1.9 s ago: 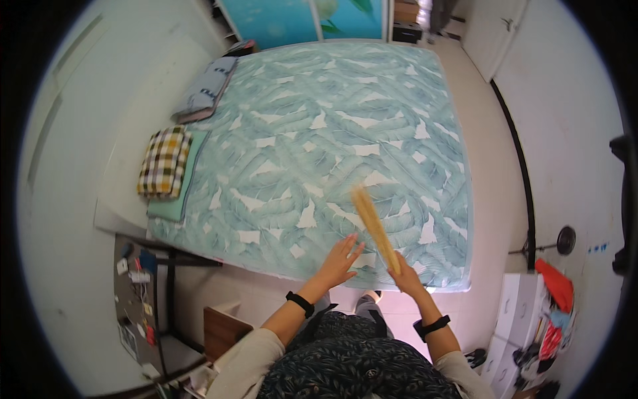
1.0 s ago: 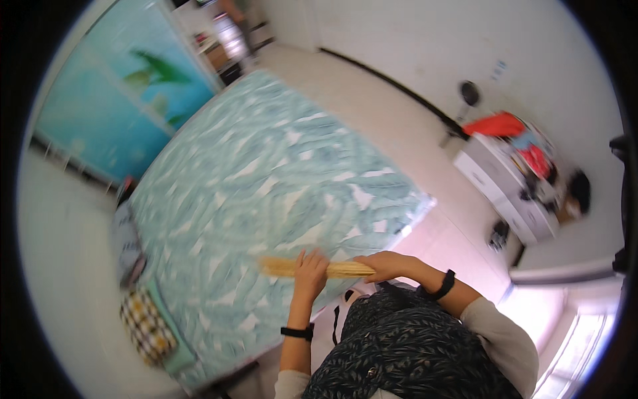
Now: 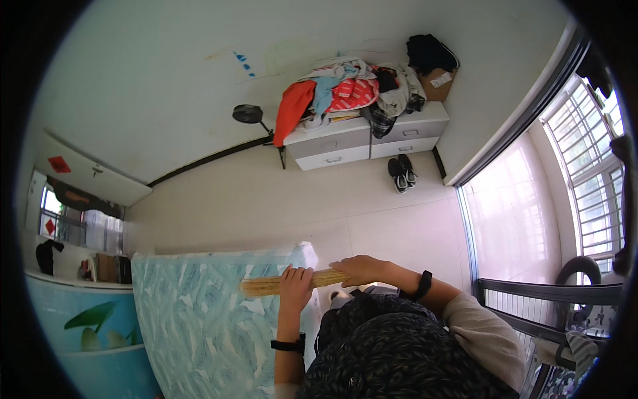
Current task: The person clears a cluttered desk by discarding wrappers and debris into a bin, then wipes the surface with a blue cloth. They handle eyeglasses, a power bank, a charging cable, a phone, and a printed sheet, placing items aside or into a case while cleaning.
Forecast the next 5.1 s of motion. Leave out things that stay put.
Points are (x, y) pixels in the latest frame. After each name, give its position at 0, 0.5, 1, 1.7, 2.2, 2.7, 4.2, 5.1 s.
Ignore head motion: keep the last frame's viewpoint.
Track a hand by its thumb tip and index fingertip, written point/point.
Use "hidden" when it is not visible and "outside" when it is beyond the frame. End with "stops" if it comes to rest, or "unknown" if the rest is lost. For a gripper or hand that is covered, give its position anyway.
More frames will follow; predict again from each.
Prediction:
straw hand broom: (295, 282) (301, 192) (279, 146) (318, 71) stops
left hand: (308, 281)/(310, 272) (314, 202)/(317, 191) (297, 159)/(300, 147) (315, 105)/(313, 86) (302, 129)/(290, 115) (307, 248)/(278, 249) outside outside
right hand: (343, 285)/(331, 265) (345, 211)/(339, 191) (324, 163)/(315, 148) (348, 85)/(341, 70) (316, 104)/(307, 96) (280, 201)/(272, 212) outside outside

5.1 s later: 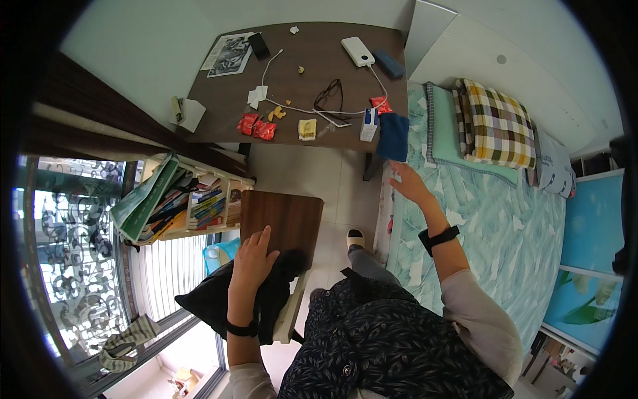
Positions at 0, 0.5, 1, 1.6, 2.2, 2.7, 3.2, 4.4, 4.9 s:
blue and white milk carton: (369, 125) (368, 126) (369, 114) (341, 129) (286, 165) (272, 186) (238, 260) (227, 369) (224, 296)
left hand: (276, 255)/(266, 228) (333, 197)/(331, 171) (350, 156)/(348, 126) (342, 145)/(336, 121) (298, 168)/(276, 162) (286, 194)/(260, 187) (250, 290)/(216, 295) (258, 388)/(244, 394) (229, 354)/(215, 350)
right hand: (389, 181)/(391, 160) (366, 135)/(370, 111) (368, 124)/(377, 102) (345, 135)/(336, 112) (318, 144)/(313, 138) (282, 192)/(257, 179) (249, 261)/(227, 253) (231, 370)/(219, 359) (222, 299)/(230, 290)

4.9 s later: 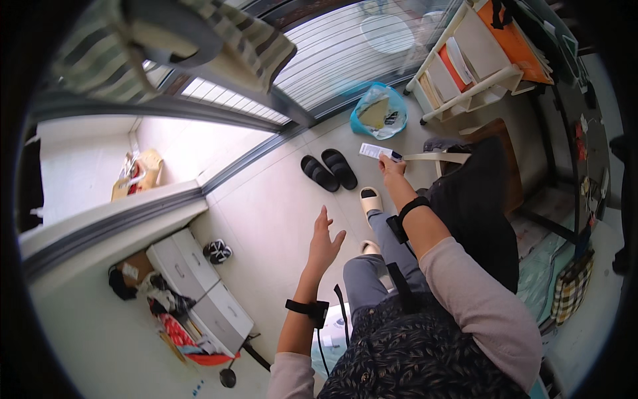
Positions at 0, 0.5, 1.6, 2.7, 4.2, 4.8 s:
blue and white milk carton: (380, 153) (381, 133) hidden (525, 180) stops
blue waste bin with liner: (379, 112) (379, 112) (358, 179) (445, 340) (523, 186) (525, 183)
left hand: (343, 233)/(322, 206) (306, 155)/(303, 143) (328, 162)/(330, 148) (450, 338)/(443, 331) (522, 186)/(514, 182) (585, 150)/(569, 118)
right hand: (378, 153)/(393, 155) (383, 136)/(388, 145) (366, 217)/(361, 215) (450, 370)/(444, 368) (535, 201)/(536, 191) (564, 260)/(557, 253)

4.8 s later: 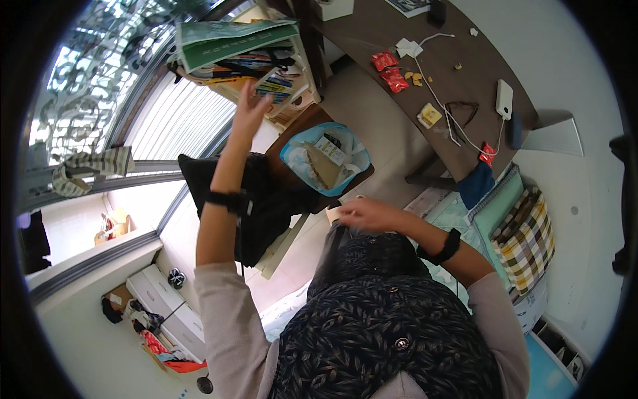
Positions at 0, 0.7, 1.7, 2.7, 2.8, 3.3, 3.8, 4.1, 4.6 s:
dark-framed eyeglasses: (461, 110) (461, 110) (461, 110) (466, 107) (462, 108) (498, 80) (489, 92) (481, 96) (488, 101)
left hand: (271, 95)/(252, 82) outside (404, 17)/(394, 6) (439, 131)/(432, 125) (443, 127)/(435, 120) (459, 84)/(440, 83) (465, 85)/(465, 95) (462, 87)/(462, 96) (470, 83)/(470, 88)
right hand: (342, 221)/(340, 215) (226, 332)/(219, 330) (321, 215)/(316, 219) (473, 117)/(474, 112) (469, 111)/(469, 104) (503, 100)/(504, 90) (500, 102)/(502, 92) (490, 108)/(493, 94) (492, 116)/(488, 105)

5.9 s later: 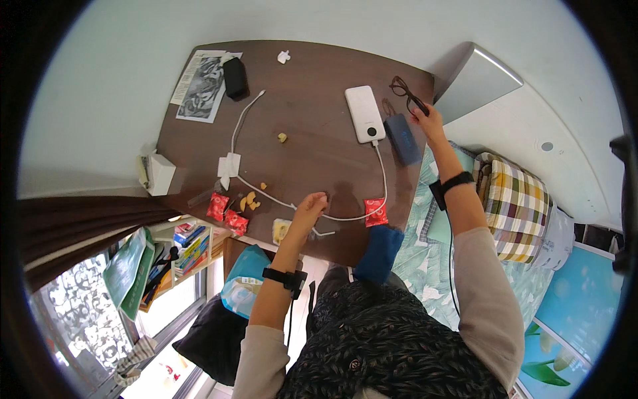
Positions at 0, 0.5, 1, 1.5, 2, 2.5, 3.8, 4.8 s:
dark-framed eyeglasses: (409, 96) (390, 85) stops
blue glasses case: (402, 139) (402, 139) (401, 134) (420, 95) (410, 136) stops
white charging cable: (295, 207) (295, 207) (295, 207) (295, 207) (298, 209) (295, 205) (355, 64) (353, 60)
red snack wrapper: (236, 222) (236, 222) (236, 222) (236, 222) (236, 222) (236, 222) (236, 222) (240, 201)
left hand: (323, 198)/(324, 195) (311, 189)/(308, 185) (321, 189)/(318, 183) (326, 171)/(324, 164) (287, 201)/(284, 188) (277, 199)/(277, 195) (255, 234)/(233, 221) (262, 232)/(242, 226)
right hand: (415, 107)/(415, 106) (403, 87)/(414, 81) (396, 152)/(417, 133) (416, 109)/(435, 96) (405, 150)/(424, 134) (326, 215)/(324, 203) (383, 101)/(387, 85) (255, 197)/(257, 191)

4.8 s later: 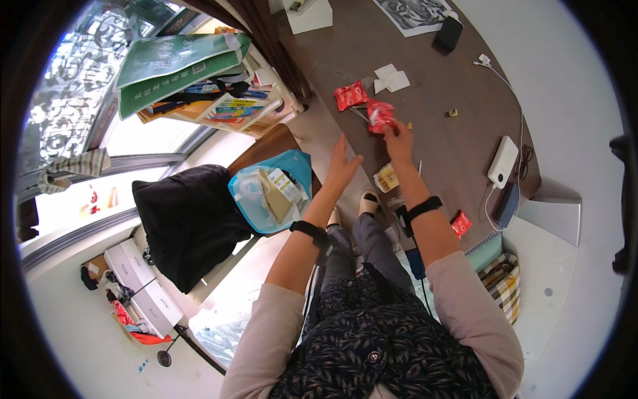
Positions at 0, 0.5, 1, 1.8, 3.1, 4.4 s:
red snack wrapper: (380, 116) (294, 193) (274, 211) stops
metal nail clipper: (359, 113) (359, 113) (360, 112) (348, 151) (358, 192) (464, 196)
left hand: (360, 157)/(340, 133) (297, 216)/(284, 206) (296, 195)/(280, 181) (342, 159)/(345, 163) (343, 175)/(357, 170) (413, 207)/(412, 193)
right hand: (384, 124)/(388, 122) (297, 198)/(299, 191) (367, 115)/(372, 112) (351, 159)/(349, 163) (376, 181)/(358, 195) (458, 203)/(448, 201)

